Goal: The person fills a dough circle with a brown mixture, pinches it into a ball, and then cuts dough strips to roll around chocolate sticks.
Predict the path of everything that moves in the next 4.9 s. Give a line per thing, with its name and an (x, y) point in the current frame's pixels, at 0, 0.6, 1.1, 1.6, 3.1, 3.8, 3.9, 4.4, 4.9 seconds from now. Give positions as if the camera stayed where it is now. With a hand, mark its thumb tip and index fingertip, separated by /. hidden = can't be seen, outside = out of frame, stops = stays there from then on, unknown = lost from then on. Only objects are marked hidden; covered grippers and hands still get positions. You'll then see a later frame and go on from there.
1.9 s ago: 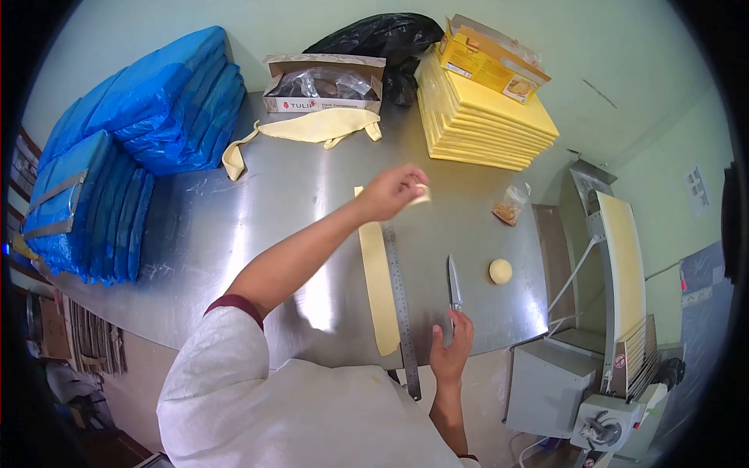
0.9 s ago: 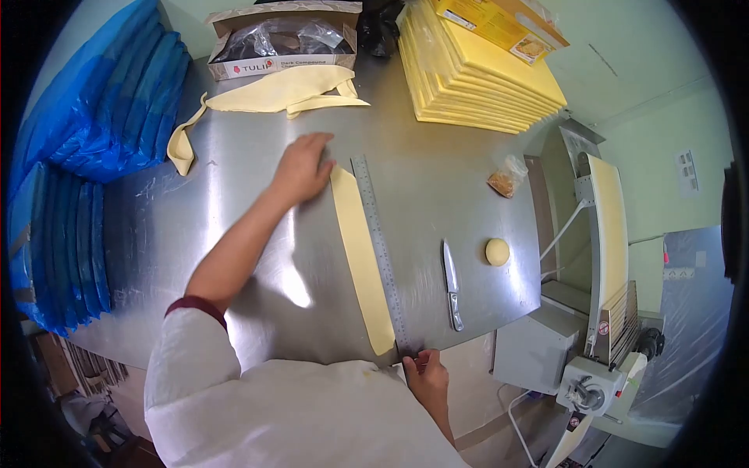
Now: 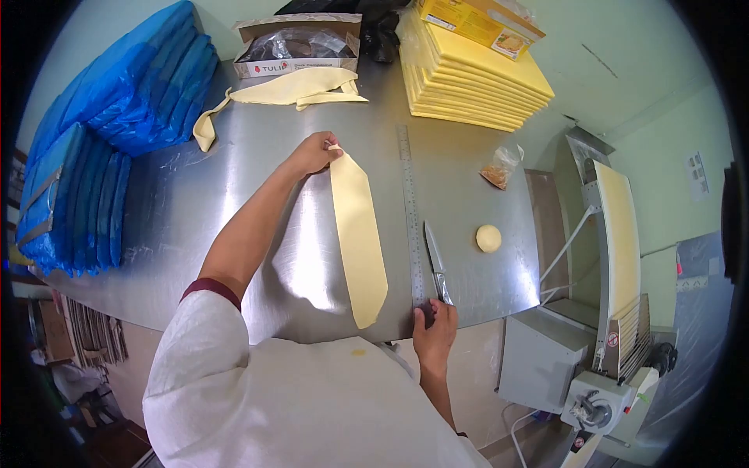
kitchen knife: (437, 266) (437, 211) (371, 168) (370, 168) (439, 210) (401, 295) (397, 297) stops
left hand: (340, 152)/(339, 150) (336, 162)/(342, 149) (337, 187)/(345, 163) (341, 184)/(346, 164) (346, 150)/(355, 126) (363, 326)/(342, 274) (363, 327)/(344, 275) (371, 329)/(355, 284) (371, 332)/(365, 312)
right hand: (420, 312)/(435, 301) (446, 226)/(443, 210) (392, 171)/(380, 166) (394, 171)/(378, 166) (456, 219)/(445, 208) (425, 297)/(409, 292) (421, 299)/(407, 293) (416, 300)/(401, 294) (414, 304)/(397, 296)

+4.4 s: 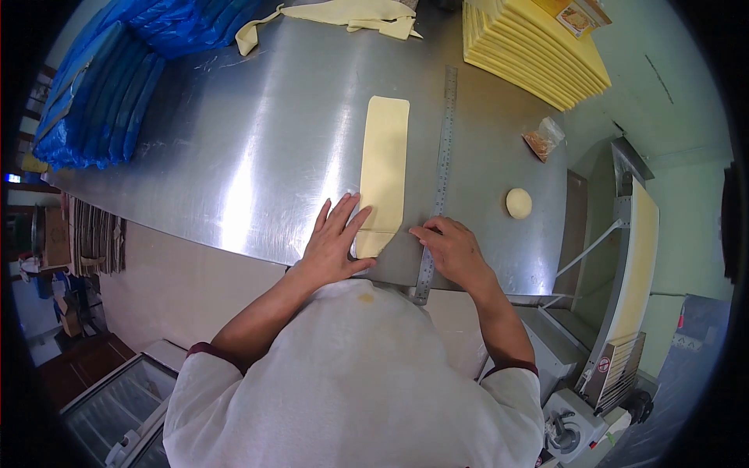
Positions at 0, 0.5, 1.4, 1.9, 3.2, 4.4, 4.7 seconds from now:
kitchen knife: (406, 232) (405, 232) (473, 196) (468, 168) (353, 102) (457, 222) (439, 258)
shorter dough strip: (343, 12) (343, 12) (343, 12) (353, 11) (203, 9) (282, 128) (281, 135)
wedge-shaped dough offcut: hidden (374, 243) (346, 156) hidden hidden hidden hidden
left hand: (373, 264)/(369, 207) (372, 268)/(372, 241) (327, 139)/(335, 147) (337, 8)/outside outside (302, 104)/(307, 84) (299, 92)/(301, 73)
right hand: (430, 243)/(416, 231) (427, 247)/(410, 233) (479, 212)/(480, 198) (472, 183)/(476, 170) (304, 129)/(315, 113) (428, 228)/(444, 238) (419, 258)/(436, 271)

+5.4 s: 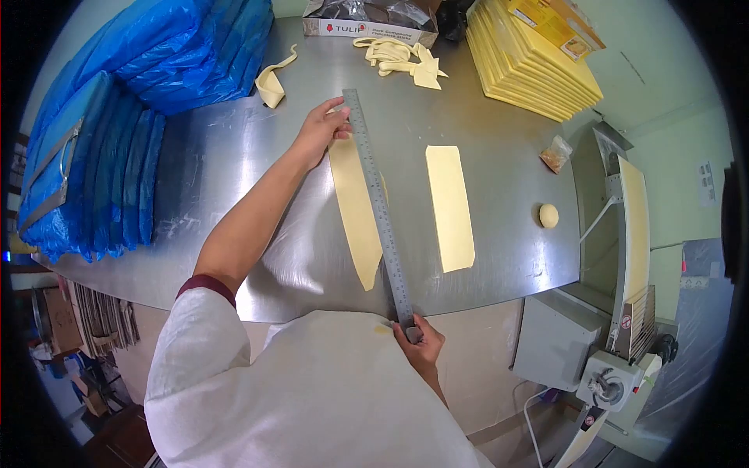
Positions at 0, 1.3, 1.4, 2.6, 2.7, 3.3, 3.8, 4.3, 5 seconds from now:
kitchen knife: hidden (453, 270) (437, 226) (444, 321) (423, 315) (478, 320) (537, 207) (461, 103) (453, 109)
steel ruler: (379, 211) (374, 214) (374, 216) (374, 216) (375, 219) (396, 214) (451, 93) (374, 144) (353, 151)
thin dough sliver: hidden hidden hidden (386, 206) (385, 205) (417, 55) hidden hidden hidden
left hand: (348, 111)/(344, 100) (374, 202)/(353, 144) (375, 202)/(354, 143) (375, 199)/(395, 177) (375, 193)/(390, 186) (370, 127)/(381, 99) (328, 97)/(298, 50) (306, 168)/(299, 150) (303, 164)/(297, 148)
right hand: (396, 328)/(410, 316) (444, 289)/(459, 272) (427, 246)/(439, 215) (422, 334)/(431, 327) (404, 331)/(414, 328) (453, 330)/(456, 324) (513, 219)/(513, 218) (455, 118)/(459, 118) (449, 116)/(451, 110)

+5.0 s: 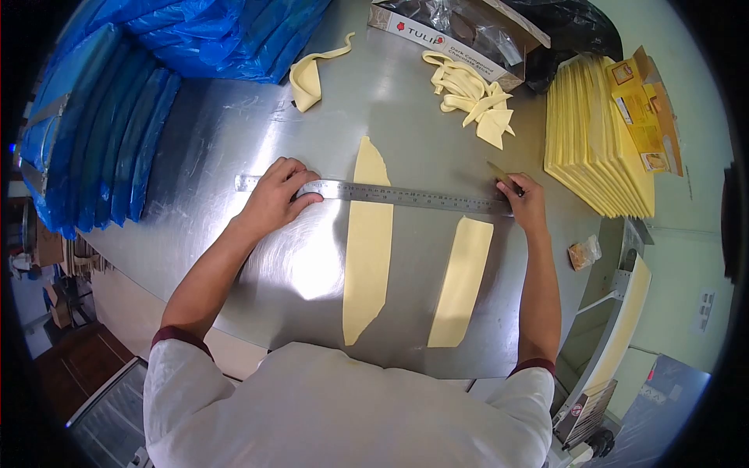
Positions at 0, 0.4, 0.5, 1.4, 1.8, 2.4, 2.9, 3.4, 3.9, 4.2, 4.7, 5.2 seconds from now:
kitchen knife: (507, 180) (504, 171) (494, 172) (403, 194) (401, 193) (503, 205) (525, 245) (491, 276) (394, 309) (387, 310) (382, 311) (400, 315)
steel ruler: (380, 194) (378, 188) (377, 182) (376, 181) (379, 182) (380, 181) (447, 132) (467, 115) stops
pointed dough offcut: hidden hidden hidden hidden (370, 155) (371, 156) (436, 95) (488, 80) hidden hidden hidden hidden
left hand: (319, 201)/(316, 179) (319, 194)/(309, 174) (319, 189)/(310, 169) (340, 189)/(369, 171) (339, 188)/(369, 171) (358, 162)/(366, 130) (439, 97)/(436, 92) (440, 138)/(458, 111) (352, 345)/(336, 309) (352, 346)/(350, 325) (355, 341)/(357, 324) (350, 341)/(356, 326)
right hand: (500, 186)/(504, 179) (496, 180)/(497, 174) (487, 182)/(490, 177) (421, 204)/(410, 196) (421, 205)/(412, 198) (514, 219)/(514, 212) (527, 257)/(529, 250) (496, 290)/(497, 282) (411, 318)/(400, 309) (402, 317)/(393, 311) (395, 321)/(384, 312) (414, 324)/(405, 317)

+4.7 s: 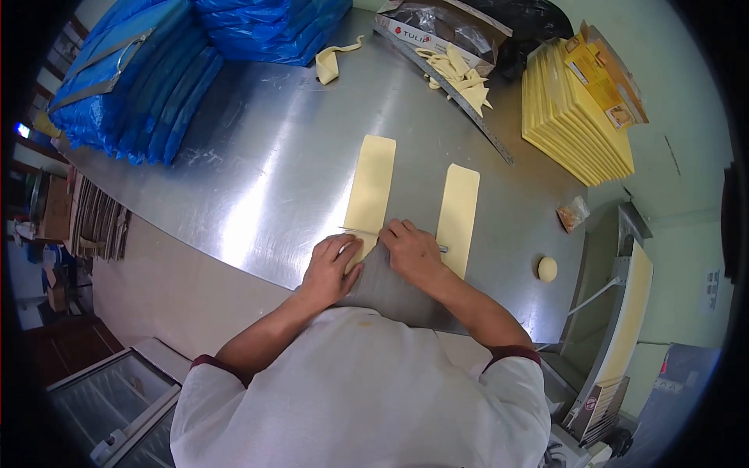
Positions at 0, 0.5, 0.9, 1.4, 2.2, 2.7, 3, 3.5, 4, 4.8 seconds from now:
kitchen knife: (384, 235) (400, 242) (458, 199) (510, 169) hidden hidden hidden hidden hidden hidden
triangular dough offcut: (362, 248) (367, 247) (353, 264) (399, 211) hidden hidden hidden hidden hidden hidden
left hand: (358, 268)/(361, 243) (353, 268)/(359, 246) (356, 283)/(347, 246) (393, 214)/(387, 196) (354, 85)/(356, 75) stops
right hand: (396, 246)/(386, 236) (414, 253)/(405, 244) (460, 215)/(459, 206) (506, 187)/(508, 175) (448, 36)/(448, 31) (441, 38)/(440, 35) (437, 36)/(434, 31) (425, 37)/(431, 28) (443, 40)/(439, 34) (442, 36)/(444, 31)

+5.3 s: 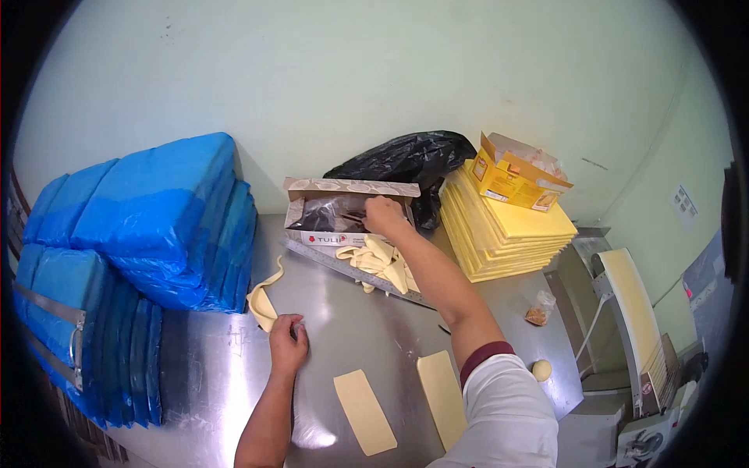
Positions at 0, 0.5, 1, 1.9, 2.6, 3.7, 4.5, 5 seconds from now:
bunch of chocolate sticks: (356, 219) (393, 269) (474, 381) (483, 399) (470, 443) (484, 433) (478, 439) (471, 440)
dark chocolate stick: hidden hidden hidden hidden (336, 222) (462, 444) (464, 443) hidden
left hand: (300, 329)/(299, 320) (328, 280)/(328, 272) (352, 217)/(349, 215) (351, 213)/(350, 210) (342, 224)/(339, 222) (452, 456)/(449, 448) (457, 451)/(455, 449) (450, 439)/(447, 437)
right hand: (365, 221)/(371, 213) (388, 278)/(393, 279) (468, 388)/(463, 391) (475, 403)/(471, 405) (459, 444)/(458, 451) (480, 440)/(480, 432) (476, 441)/(474, 436) (472, 440)/(469, 434)

